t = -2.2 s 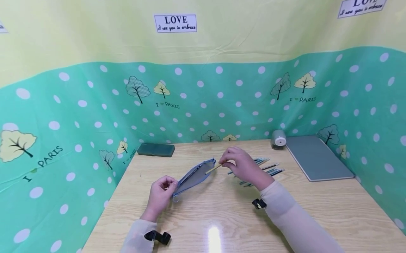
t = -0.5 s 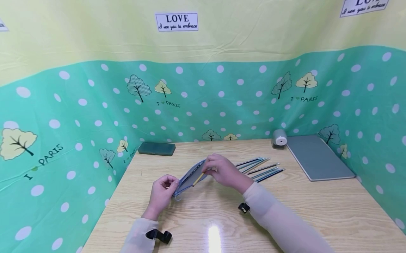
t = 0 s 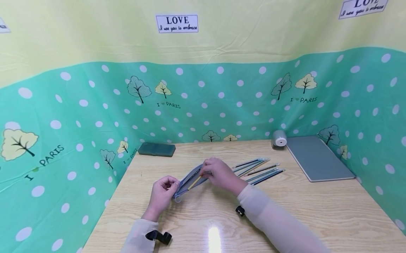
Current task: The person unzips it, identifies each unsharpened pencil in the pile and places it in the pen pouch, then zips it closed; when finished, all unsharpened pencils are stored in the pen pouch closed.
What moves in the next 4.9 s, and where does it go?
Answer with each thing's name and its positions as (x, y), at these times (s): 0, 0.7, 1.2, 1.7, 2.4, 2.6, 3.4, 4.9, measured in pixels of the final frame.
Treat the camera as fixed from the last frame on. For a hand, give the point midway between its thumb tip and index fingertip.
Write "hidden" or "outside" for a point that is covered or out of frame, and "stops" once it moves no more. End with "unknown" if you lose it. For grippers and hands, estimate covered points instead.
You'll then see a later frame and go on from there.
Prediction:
right hand: (199, 178) (196, 179) (197, 179) (199, 179) (211, 172) (215, 167) (236, 150) (246, 159)

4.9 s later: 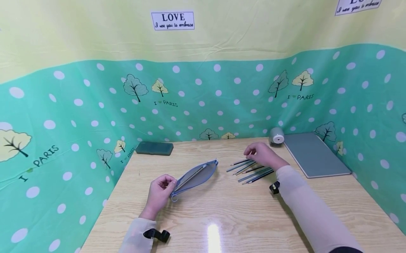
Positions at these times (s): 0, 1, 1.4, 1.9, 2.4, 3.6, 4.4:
teal unsharpened pencil: (242, 165) (242, 165) (242, 165) (242, 166) (242, 165) (239, 160) (234, 161)
right hand: (244, 157) (243, 164) (243, 165) (243, 166) (242, 166) (239, 160) (232, 161)

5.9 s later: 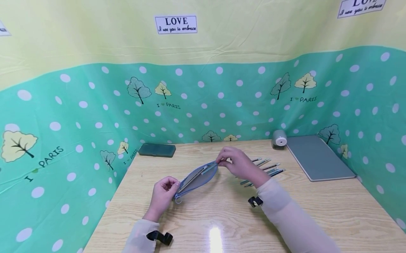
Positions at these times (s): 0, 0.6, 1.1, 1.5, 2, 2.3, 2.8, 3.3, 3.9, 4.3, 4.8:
teal unsharpened pencil: (215, 165) (211, 168) (207, 172) (203, 176) (201, 179) (199, 181) (199, 181) (197, 182) (196, 181) stops
right hand: (215, 165) (211, 168) (207, 173) (204, 177) (202, 180) (200, 182) (199, 182) (199, 181) (198, 183) (198, 182) (200, 179)

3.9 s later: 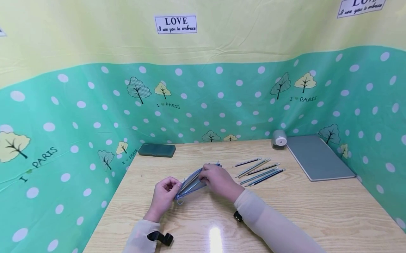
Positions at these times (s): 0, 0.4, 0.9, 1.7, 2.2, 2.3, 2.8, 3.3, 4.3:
right hand: (198, 182) (198, 182) (200, 179) (229, 163) (244, 160) (247, 160) (255, 167) (255, 174) (255, 177)

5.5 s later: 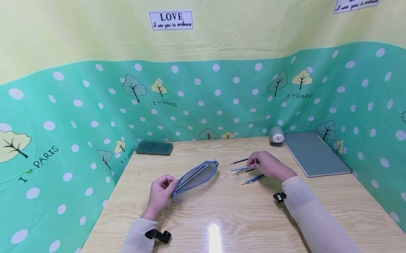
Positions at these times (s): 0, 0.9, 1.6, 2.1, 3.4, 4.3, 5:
blue-green unsharpened pencils: (249, 167) (244, 162) (233, 168) (224, 174) (204, 179) (193, 179) (192, 180)
right hand: (249, 168) (242, 165) (229, 171) (220, 177) (201, 181) (192, 181) (192, 181)

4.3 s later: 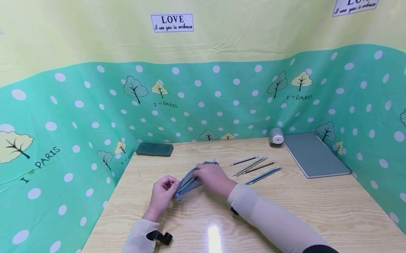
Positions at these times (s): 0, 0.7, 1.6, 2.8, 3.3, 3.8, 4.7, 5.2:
right hand: (192, 181) (192, 182) (195, 182) (219, 175) (234, 167) (247, 163) (258, 170) (258, 166)

